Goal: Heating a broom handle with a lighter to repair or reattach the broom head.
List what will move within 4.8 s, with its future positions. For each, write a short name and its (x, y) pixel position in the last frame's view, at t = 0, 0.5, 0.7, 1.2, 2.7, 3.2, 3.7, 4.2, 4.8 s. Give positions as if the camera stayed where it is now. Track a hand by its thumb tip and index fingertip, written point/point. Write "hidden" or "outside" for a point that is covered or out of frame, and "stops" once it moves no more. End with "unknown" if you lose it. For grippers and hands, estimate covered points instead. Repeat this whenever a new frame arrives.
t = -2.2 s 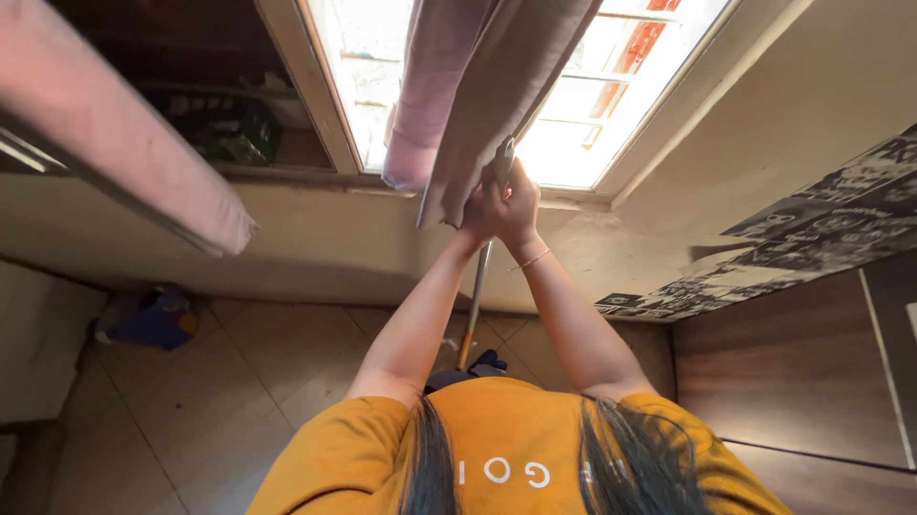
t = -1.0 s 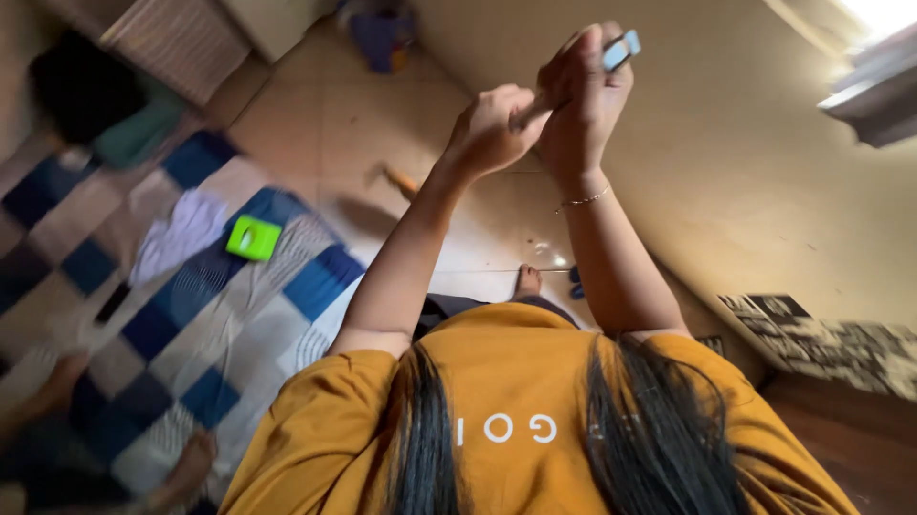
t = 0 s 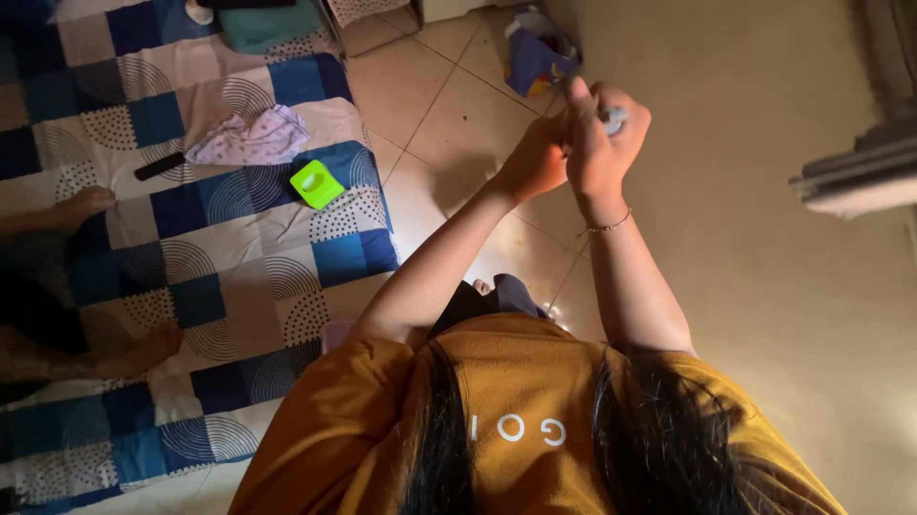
broom with orange head and light blue handle: (569, 140) (450, 56) (474, 41) outside (626, 129) (614, 143) (602, 72) outside outside
left hand: (588, 148)/(587, 129) (511, 101)/(501, 94) (524, 62)/(529, 37) (513, 20)/(526, 10) (662, 175)/(692, 166) (648, 192)/(678, 177) (676, 86)/(687, 83) outside outside
right hand: (573, 85)/(577, 132) (488, 62)/(491, 83) outside/(509, 13) outside (735, 105)/(704, 143) (691, 130)/(665, 154) outside/(693, 35) outside outside

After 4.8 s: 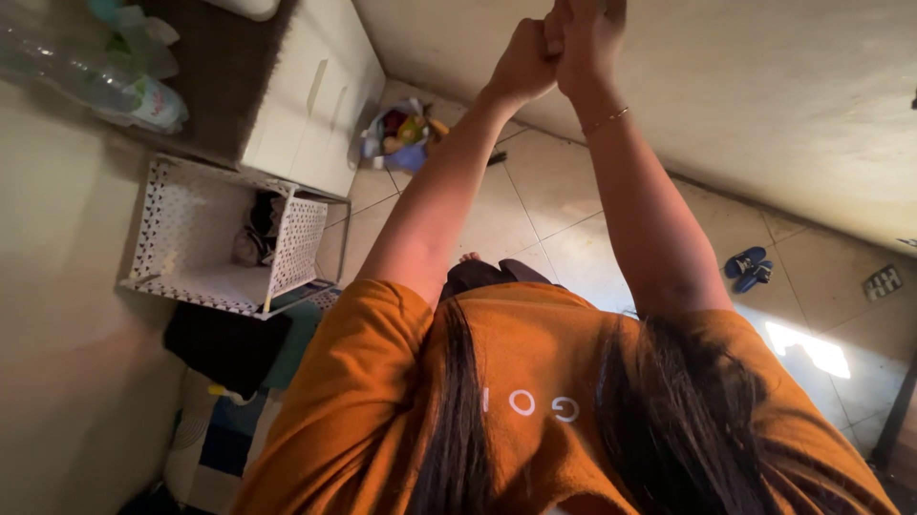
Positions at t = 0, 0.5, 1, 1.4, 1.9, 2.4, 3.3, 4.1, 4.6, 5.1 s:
broom with orange head and light blue handle: (502, 103) (436, 48) (545, 125) (429, 58) (520, 120) (460, 76) (584, 103) (759, 187) (795, 276) (810, 267)
left hand: (574, 49)/(556, 63) (548, 22)/(538, 20) (568, 64)/(560, 67) (503, 46)/(515, 33) (538, 82)/(535, 83) (521, 48)/(515, 60) (663, 115)/(656, 109) (801, 231)/(819, 223) (839, 306)/(850, 292) outside
right hand: outside/(580, 11) outside/(558, 11) (528, 9)/(536, 31) (498, 24)/(494, 34) (499, 36)/(509, 56) (518, 31)/(515, 61) (689, 93)/(670, 112) (839, 239)/(829, 245) (876, 292)/(868, 302) outside/(904, 336)

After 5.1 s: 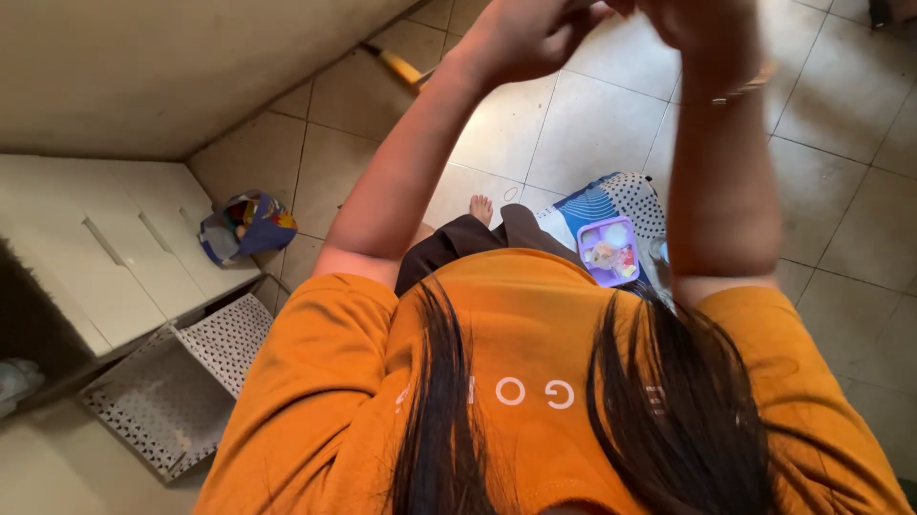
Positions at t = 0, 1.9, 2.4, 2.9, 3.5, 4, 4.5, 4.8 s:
broom with orange head and light blue handle: (456, 61) (736, 97) (852, 39) (800, 50) outside outside outside outside
left hand: (598, 14)/(606, 7) (749, 108)/(776, 100) (860, 69)/(900, 45) (780, 90)/(801, 87) (907, 1)/outside outside outside (903, 53)/outside
right hand: outside/(580, 35) (845, 53)/(813, 94) unknown

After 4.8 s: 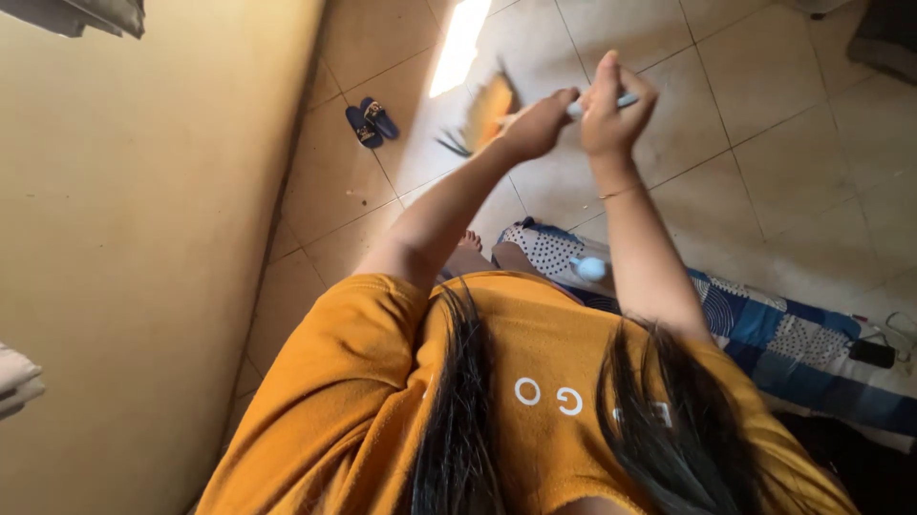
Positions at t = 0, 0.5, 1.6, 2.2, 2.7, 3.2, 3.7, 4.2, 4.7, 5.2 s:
broom with orange head and light blue handle: (523, 117) (556, 58) (268, 56) (391, 110) (356, 123) (397, 154) outside outside outside outside
left hand: (562, 115)/(575, 90) (585, 76)/(597, 44) (361, 47)/(351, 41) (418, 106)/(423, 76) (391, 125)/(392, 106) (437, 128)/(441, 114) (409, 15)/outside outside outside outside
right hand: (611, 49)/(596, 101) outside/(605, 46) unknown

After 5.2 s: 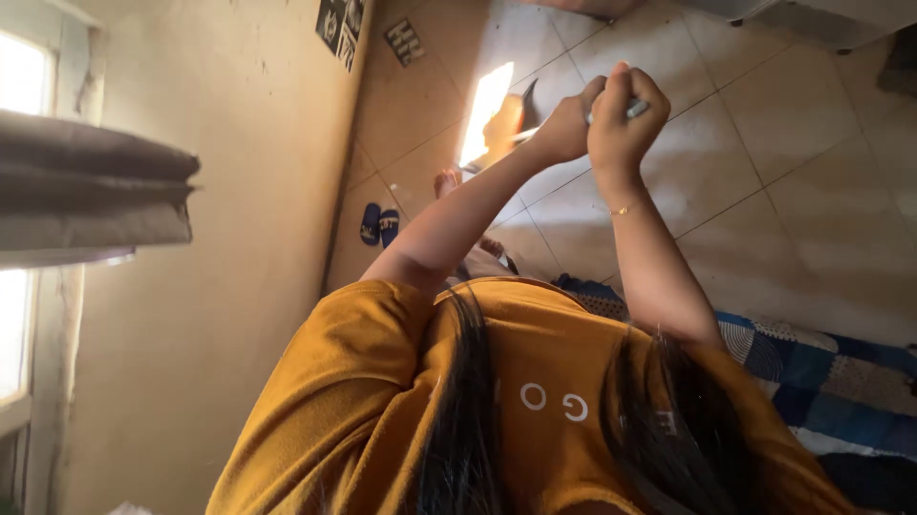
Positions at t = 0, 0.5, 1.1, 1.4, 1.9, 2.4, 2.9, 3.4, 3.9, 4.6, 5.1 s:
broom with orange head and light blue handle: (530, 133) outside outside outside outside outside outside outside outside outside (853, 20)
left hand: (608, 120)/(608, 88) outside outside outside outside outside outside outside (618, 33)/(638, 16) (660, 40)/(677, 30) (844, 55)/(879, 25)
right hand: (620, 62)/(612, 107) outside outside outside outside outside outside outside outside outside/(727, 17) outside

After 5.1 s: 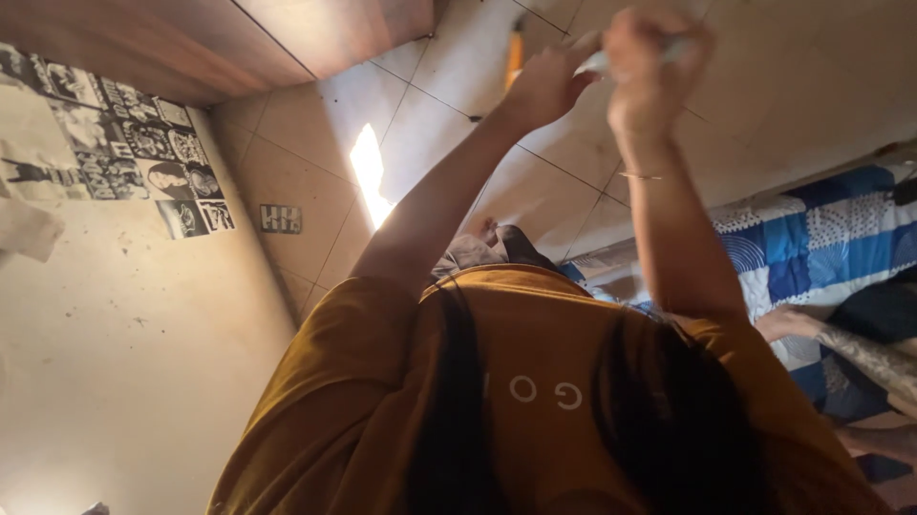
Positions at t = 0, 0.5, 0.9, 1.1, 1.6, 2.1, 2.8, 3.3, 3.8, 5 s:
broom with orange head and light blue handle: (562, 70) (529, 123) (620, 91) (658, 69) (547, 41) outside outside outside outside outside
left hand: (587, 76)/(598, 40) (577, 127)/(590, 103) (631, 104)/(648, 82) (666, 82)/(687, 48) (591, 69)/(604, 56) outside outside outside outside outside
right hand: (634, 20)/(639, 38) (704, 40)/(669, 85) (660, 45)/(654, 73) (750, 19)/(747, 34) (676, 6)/(660, 45) outside outside outside outside outside

